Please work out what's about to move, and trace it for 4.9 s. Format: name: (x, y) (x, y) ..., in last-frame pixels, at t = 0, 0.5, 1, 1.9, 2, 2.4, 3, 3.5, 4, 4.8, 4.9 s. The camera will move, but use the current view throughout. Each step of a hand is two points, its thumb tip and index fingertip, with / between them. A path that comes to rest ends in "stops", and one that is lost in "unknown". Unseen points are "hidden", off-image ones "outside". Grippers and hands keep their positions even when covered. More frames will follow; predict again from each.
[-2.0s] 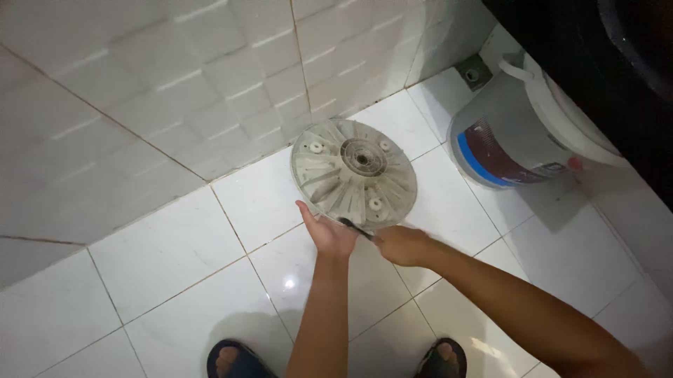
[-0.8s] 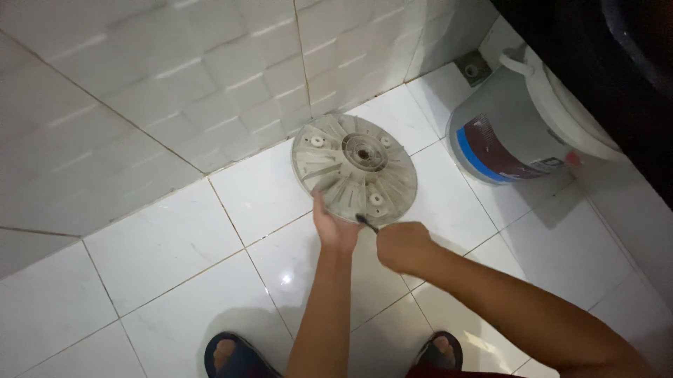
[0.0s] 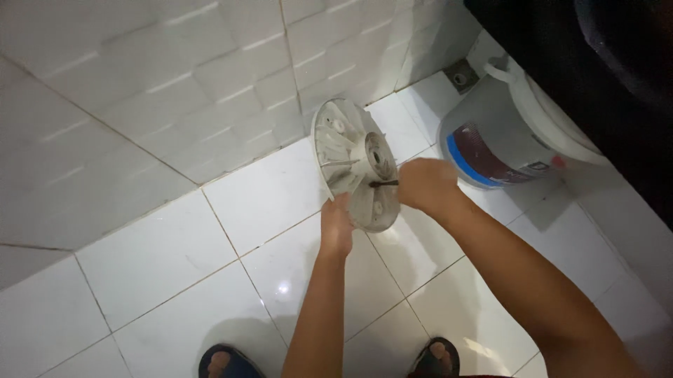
round gray washing machine pulsator: (356, 165) (356, 170) (347, 187) (357, 178) stops
dark toothbrush: (397, 183) (388, 194) (345, 178) (351, 229) (367, 217) (363, 217) (369, 240) (374, 232) (378, 218) (378, 239) (383, 235)
left hand: (346, 194)/(351, 196) (339, 194)/(346, 191) (312, 187)/(325, 187) (323, 196)/(330, 198) (322, 198)/(331, 194) (325, 195)/(333, 189) (340, 206)/(348, 201) (342, 211)/(348, 206) (337, 209)/(344, 196) (318, 197)/(333, 184) (321, 201)/(331, 189)
right hand: (413, 190)/(415, 187) (403, 200)/(407, 196) (359, 184)/(353, 175) (360, 237)/(363, 244) (362, 233)/(364, 243) (373, 232)/(382, 230) (367, 244)/(367, 249) (372, 237)/(368, 243) (373, 230)/(374, 240) (394, 245)/(391, 247) (398, 244)/(397, 248)

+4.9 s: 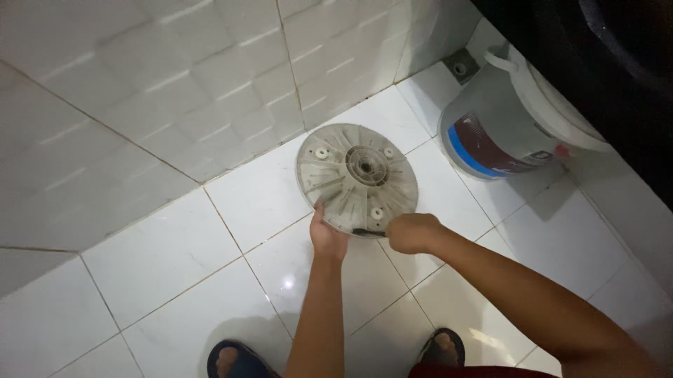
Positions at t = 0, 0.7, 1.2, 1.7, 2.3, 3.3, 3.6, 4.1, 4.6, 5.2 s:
round gray washing machine pulsator: (357, 178) (346, 177) (348, 176) (347, 176) (348, 174) (339, 171) (342, 172) (349, 171) (356, 166) (364, 165)
dark toothbrush: (383, 234) (374, 238) (364, 231) (367, 234) (350, 235) (360, 224) (369, 182) (379, 173) (386, 155) (395, 164)
left hand: (320, 202)/(330, 189) (303, 199)/(320, 185) (310, 202)/(325, 187) (308, 202)/(325, 187) (309, 199)/(325, 185) (324, 203)/(338, 192) (336, 203)/(329, 189) (337, 194)/(339, 184) (342, 196)/(343, 189) (349, 196)/(354, 188)
right hand: (398, 242)/(398, 246) (386, 245)/(394, 251) (378, 246)/(375, 243) (370, 243)/(374, 249) (355, 235)/(359, 244) (369, 223)/(371, 228) (378, 187)/(380, 187) (386, 169)/(384, 166) (398, 157)/(393, 157) (413, 159)/(410, 156)

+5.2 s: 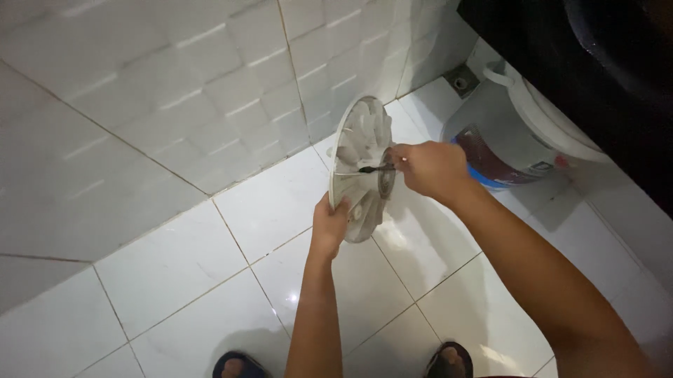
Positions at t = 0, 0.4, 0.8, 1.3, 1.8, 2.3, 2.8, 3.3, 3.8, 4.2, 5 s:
round gray washing machine pulsator: (362, 169) (362, 168) (347, 179) (341, 185) (346, 187) (348, 182) (343, 183) (359, 187) (372, 186) (378, 178) (376, 175)
dark toothbrush: (391, 168) (409, 158) (382, 193) (374, 201) (382, 197) (391, 190) (387, 191) (378, 192) (372, 225) (388, 224) (388, 231)
left hand: (347, 199)/(352, 192) (345, 198)/(348, 194) (331, 189)/(332, 179) (322, 188)/(321, 179) (326, 185)/(326, 180) (328, 178)/(329, 172) (319, 174)/(319, 171) (311, 187)/(327, 191) (327, 196)/(349, 191) (340, 202)/(360, 191) (350, 198)/(377, 186)
right hand: (409, 163)/(406, 160) (423, 159)/(418, 161) (392, 192)/(388, 189) (388, 194)/(379, 189) (399, 189)/(382, 189) (409, 185)/(397, 187) (407, 188)/(397, 187) (389, 197)/(384, 193) (383, 231)/(380, 227) (404, 234)/(398, 235) (395, 254)/(392, 252)

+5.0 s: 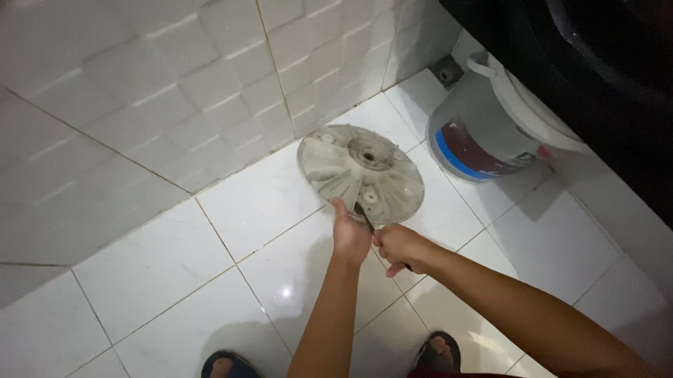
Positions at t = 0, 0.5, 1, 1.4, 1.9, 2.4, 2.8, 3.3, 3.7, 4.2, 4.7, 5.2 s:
dark toothbrush: (373, 230) (375, 237) (390, 233) (376, 236) (390, 238) (374, 222) (377, 226) (383, 227) (380, 226) (381, 226) (388, 235) (404, 234)
left hand: (334, 197)/(362, 185) (332, 197)/(347, 188) (321, 207)/(343, 195) (318, 211)/(337, 198) (324, 211)/(338, 198) (331, 196)/(349, 185) (345, 197)/(368, 190) (350, 197)/(376, 189) (350, 195)/(380, 191) (341, 191)/(364, 179) (355, 192)/(366, 180) (373, 199)/(381, 191)
right hand: (380, 252)/(377, 250) (385, 257)/(384, 259) (404, 242)/(399, 243) (388, 241)/(383, 243) (404, 248)/(403, 247) (377, 224)/(378, 235) (379, 221)/(383, 230) (380, 232)/(377, 237) (375, 225)/(381, 246) (379, 223)/(385, 240) (387, 224)/(383, 244) (406, 236)/(409, 248)

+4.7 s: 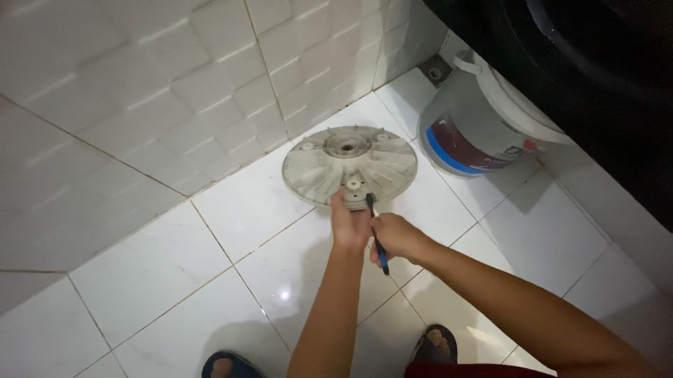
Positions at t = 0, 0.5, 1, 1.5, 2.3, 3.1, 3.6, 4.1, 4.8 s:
round gray washing machine pulsator: (349, 165) (356, 168) (346, 165) (350, 165) (354, 167) (348, 174) (358, 170) (364, 159) (351, 152)
dark toothbrush: (375, 228) (391, 226) (390, 222) (391, 211) (399, 218) (395, 237) (398, 221) (382, 193) (377, 188)
left hand: (342, 188)/(352, 176) (359, 194)/(367, 186) (348, 195)/(352, 182) (350, 192)/(358, 183) (362, 193)/(365, 184) (349, 208)/(359, 196) (349, 195)/(364, 185) (345, 174)/(376, 166) (328, 166)/(355, 161)
right hand: (373, 217)/(371, 237) (393, 228)/(397, 241) (388, 234)/(393, 243) (394, 225)/(397, 230) (398, 231)/(403, 237) (391, 240)/(398, 250) (396, 215)/(403, 231) (381, 194)/(388, 190) (388, 193)/(392, 189)

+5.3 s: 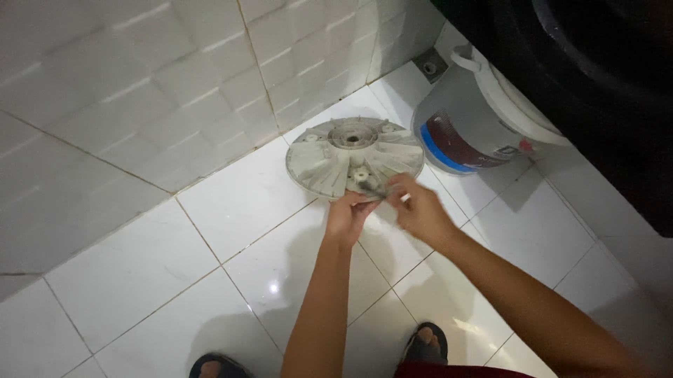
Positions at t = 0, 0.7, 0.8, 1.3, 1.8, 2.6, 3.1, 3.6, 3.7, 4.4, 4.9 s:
round gray washing machine pulsator: (354, 158) (345, 164) (347, 166) (349, 166) (349, 165) (347, 171) (344, 174) (349, 182) (349, 182) (344, 183) (350, 180)
dark toothbrush: (388, 197) (390, 196) (393, 191) (390, 193) (394, 190) (378, 197) (370, 193) (365, 188) (368, 186) (360, 200) (361, 196)
left hand: (361, 195)/(367, 181) (357, 201)/(361, 190) (358, 202)/(360, 188) (360, 202)/(364, 190) (359, 203)/(362, 190) (344, 204)/(346, 199) (330, 200)/(331, 200) (327, 208)/(326, 205) (324, 207)/(329, 193) (313, 205)/(316, 189) (315, 202)/(325, 188)
right hand: (387, 197)/(386, 185) (397, 195)/(396, 192) (398, 195)/(397, 192) (394, 197)/(394, 192) (396, 191)/(395, 188) (382, 193)/(380, 190) (375, 190)/(371, 189) (371, 191)/(365, 188) (372, 185)/(368, 181) (366, 194)/(365, 194) (362, 196)/(362, 196)

